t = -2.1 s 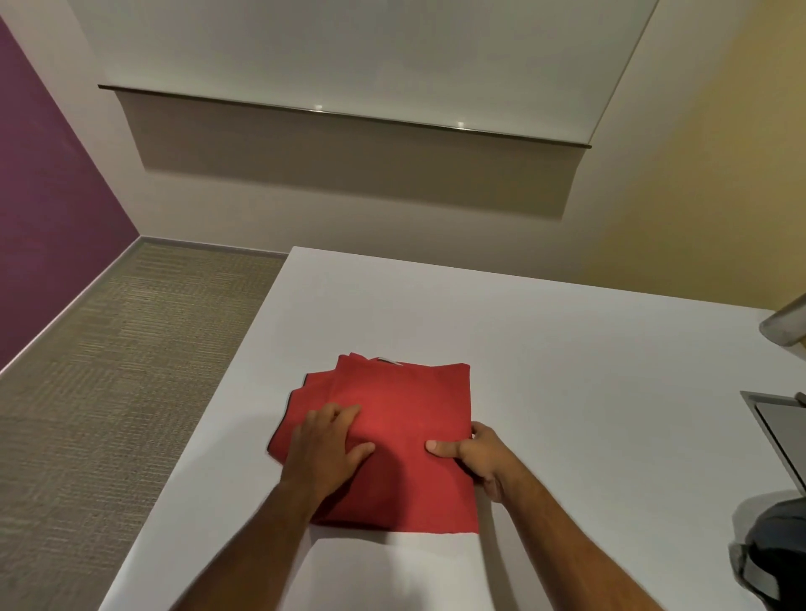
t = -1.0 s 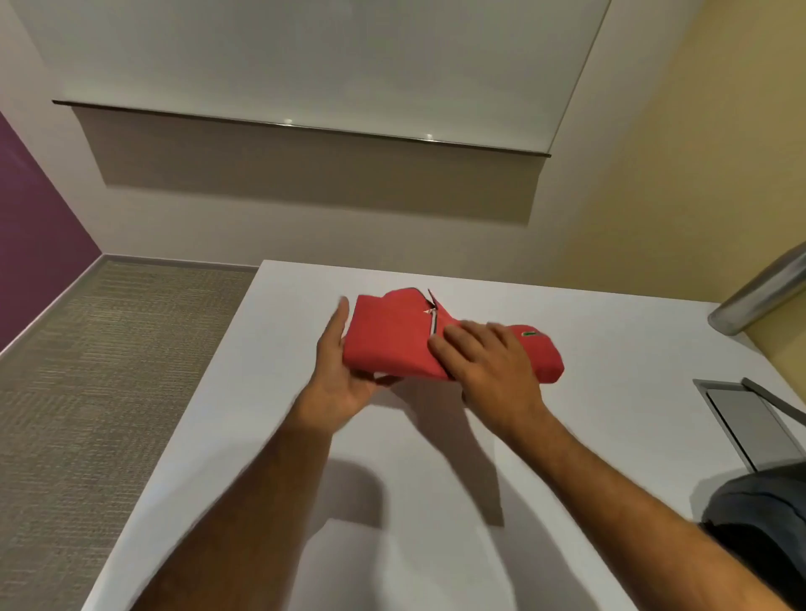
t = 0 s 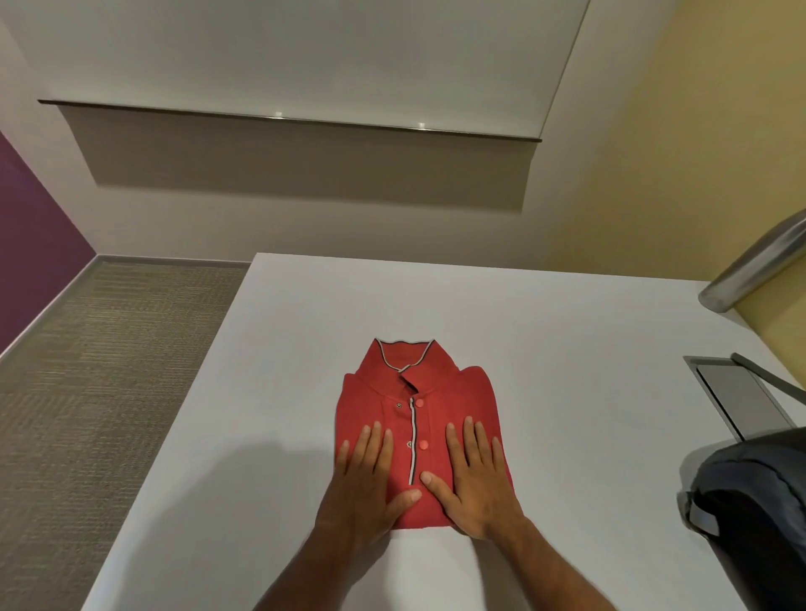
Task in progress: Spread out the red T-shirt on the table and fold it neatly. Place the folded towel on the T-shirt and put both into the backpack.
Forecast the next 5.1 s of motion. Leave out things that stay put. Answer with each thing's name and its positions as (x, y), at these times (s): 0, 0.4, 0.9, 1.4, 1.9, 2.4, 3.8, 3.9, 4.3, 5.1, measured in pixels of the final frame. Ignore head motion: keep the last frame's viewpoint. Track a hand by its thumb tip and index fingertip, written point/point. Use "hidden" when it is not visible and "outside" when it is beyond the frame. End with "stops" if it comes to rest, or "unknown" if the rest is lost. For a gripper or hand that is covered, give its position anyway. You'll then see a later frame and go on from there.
orange towel with dark trim: hidden hidden outside outside outside outside (453, 451) (440, 445) (432, 446) (416, 442)
left hand: (418, 493)/(385, 456) (434, 499)/(403, 442) (568, 544)/(531, 463) outside outside outside (414, 461)/(404, 408) (405, 455)/(394, 404) (406, 463)/(380, 422) (412, 534)/(436, 485)
right hand: (429, 473)/(457, 421) (450, 472)/(485, 419) (588, 554)/(636, 507) outside outside outside (512, 441)/(494, 407) (500, 437)/(481, 401) (466, 435)/(478, 396) (443, 439)/(451, 384)

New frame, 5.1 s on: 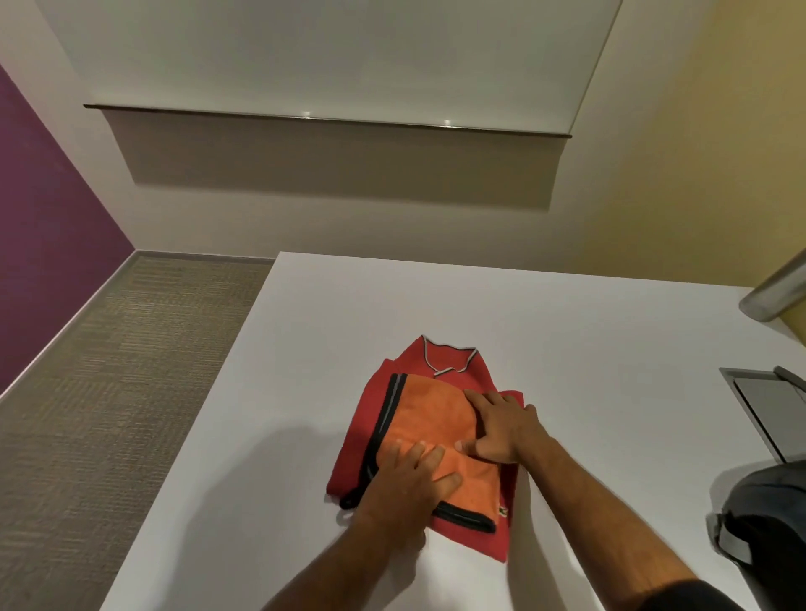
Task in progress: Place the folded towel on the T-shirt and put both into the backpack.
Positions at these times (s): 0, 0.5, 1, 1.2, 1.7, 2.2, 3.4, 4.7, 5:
red polo T-shirt: (426, 447) (440, 461) (444, 470) (443, 473) (433, 478) (422, 484) (489, 443) stops
orange towel with dark trim: (428, 447) (428, 452) (425, 459) (423, 458) (427, 450) (415, 452) (427, 420) stops
blue and grey backpack: (768, 535) (768, 535) (768, 535) (768, 535) (768, 535) (768, 535) (768, 535) (768, 535) outside
left hand: (422, 539)/(448, 491) (388, 472)/(392, 480) (414, 510)/(396, 454) (415, 507)/(391, 454) (388, 494)/(399, 418) (399, 475)/(365, 437) (386, 511)/(393, 430) outside outside
right hand: (456, 445)/(467, 389) (447, 472)/(485, 470) (441, 483)/(481, 451) (432, 497)/(467, 446) (409, 514)/(461, 466) (428, 513)/(446, 490) (442, 538)/(486, 461) outside outside

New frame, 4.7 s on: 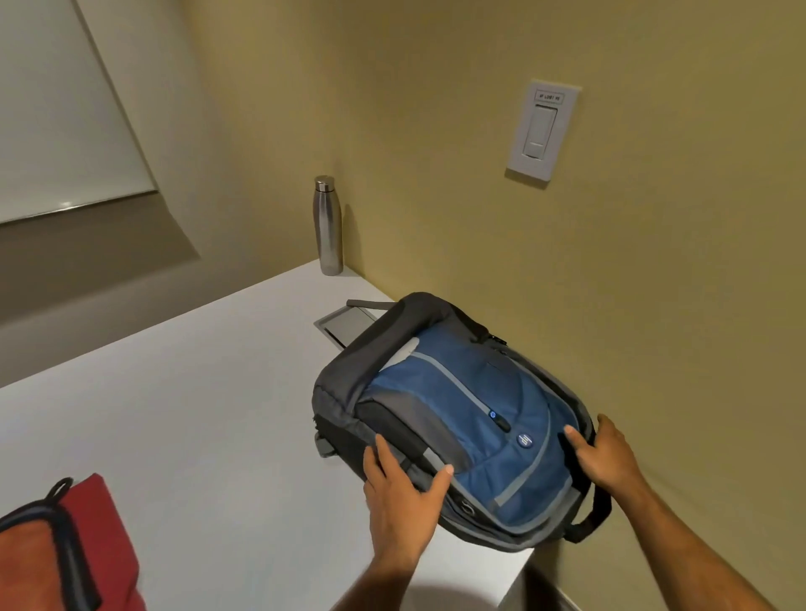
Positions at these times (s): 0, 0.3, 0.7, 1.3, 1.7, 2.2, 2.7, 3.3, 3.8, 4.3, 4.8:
blue and grey backpack: (453, 422) (449, 422) (425, 429) (388, 440) (383, 441) (365, 447) (360, 448) (360, 448) (371, 443) (377, 434) (382, 431)
left hand: (451, 464)/(377, 431) (465, 478)/(383, 432) (388, 480)/(348, 417) (296, 461)/(289, 410) (354, 425)/(353, 394) (466, 394)/(474, 381) (467, 392)/(476, 384) (469, 399)/(477, 383) (485, 477)/(463, 458) (467, 498)/(458, 505) (465, 487)/(451, 495)
right hand: (563, 428)/(592, 427) (575, 436)/(586, 440) (538, 478)/(555, 490) (417, 561)/(436, 574) (484, 479)/(495, 510) (487, 424)/(484, 419) (480, 413)/(480, 417) (467, 532)/(478, 538) (468, 544)/(473, 550) (454, 559)/(461, 566) (363, 599)/(381, 602)

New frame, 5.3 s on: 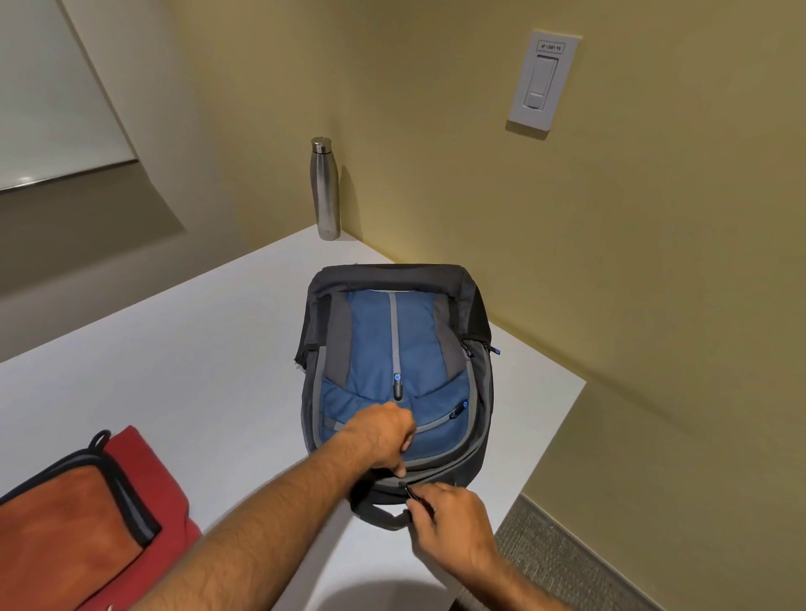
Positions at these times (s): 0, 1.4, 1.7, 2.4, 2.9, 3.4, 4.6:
left hand: (403, 476)/(398, 451) (394, 408)/(385, 404) (390, 412)/(382, 413) (333, 458)/(326, 451) (296, 395)/(303, 395) (336, 398)/(332, 391) (307, 346)/(311, 345)
right hand: (410, 502)/(408, 498) (368, 449)/(369, 447) (389, 420)/(376, 358) (374, 409)/(380, 394) (392, 332)/(394, 325) (388, 306)/(394, 301) (392, 311)/(395, 304)

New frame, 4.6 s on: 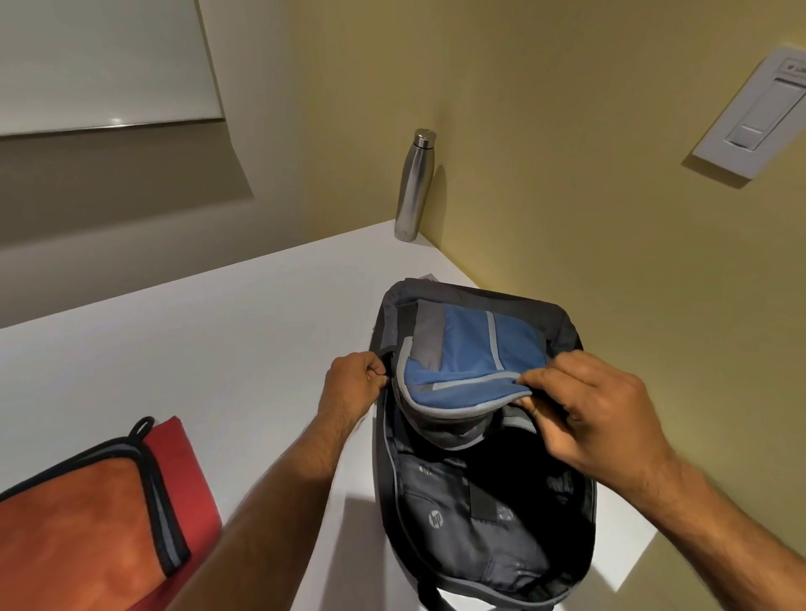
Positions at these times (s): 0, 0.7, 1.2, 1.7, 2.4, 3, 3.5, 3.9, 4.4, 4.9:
red polo T-shirt: (126, 535) (126, 535) (126, 535) (94, 602) (92, 577) (168, 549) (399, 481) (698, 543) outside (729, 581)
orange towel with dark trim: (78, 529) (78, 529) (78, 529) (72, 545) (66, 537) (168, 480) (430, 417) outside outside outside
blue and grey backpack: (485, 428) (483, 445) (416, 418) (416, 418) (416, 418) (416, 418) (416, 418) (465, 446) (477, 455) (481, 450)
left hand: (378, 373)/(382, 372) (256, 448)/(226, 410) outside outside/(26, 610) (28, 604)/(12, 599) outside/(8, 503) (353, 513)/(351, 479) (473, 587)/(468, 541) (513, 438)/(530, 417) (525, 349)/(553, 325)
right hand: (526, 389)/(525, 377) (404, 552)/(428, 529) outside/(105, 597) outside/(97, 591) outside/(41, 564) (204, 534)/(154, 485) (504, 511)/(477, 417) (732, 604)/outside outside/(779, 577) (752, 605)/(756, 578)

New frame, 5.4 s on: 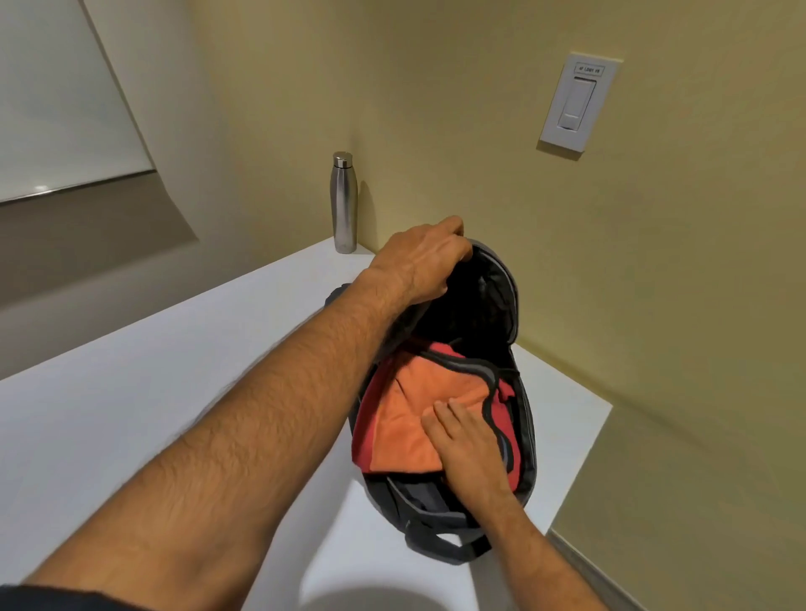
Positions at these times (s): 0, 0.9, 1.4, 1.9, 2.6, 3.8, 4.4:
red polo T-shirt: (435, 422) (430, 426) (429, 422) (442, 418) (440, 419) (449, 437) (447, 436)
orange towel with dark trim: (435, 409) (421, 416) (444, 408) (453, 408) (453, 408) (456, 417) (457, 419)
left hand: (436, 270)/(458, 251) (446, 275)/(466, 258) (437, 277)/(459, 259) (432, 278)/(456, 259) (437, 276)/(460, 258) (425, 282)/(449, 266) (428, 305)/(455, 286)
right hand: (448, 455)/(429, 416) (422, 417)/(422, 378) (421, 470)/(369, 415) (442, 464)/(382, 423) (387, 426)/(390, 385) (409, 493)/(402, 451) (400, 474)/(384, 420)

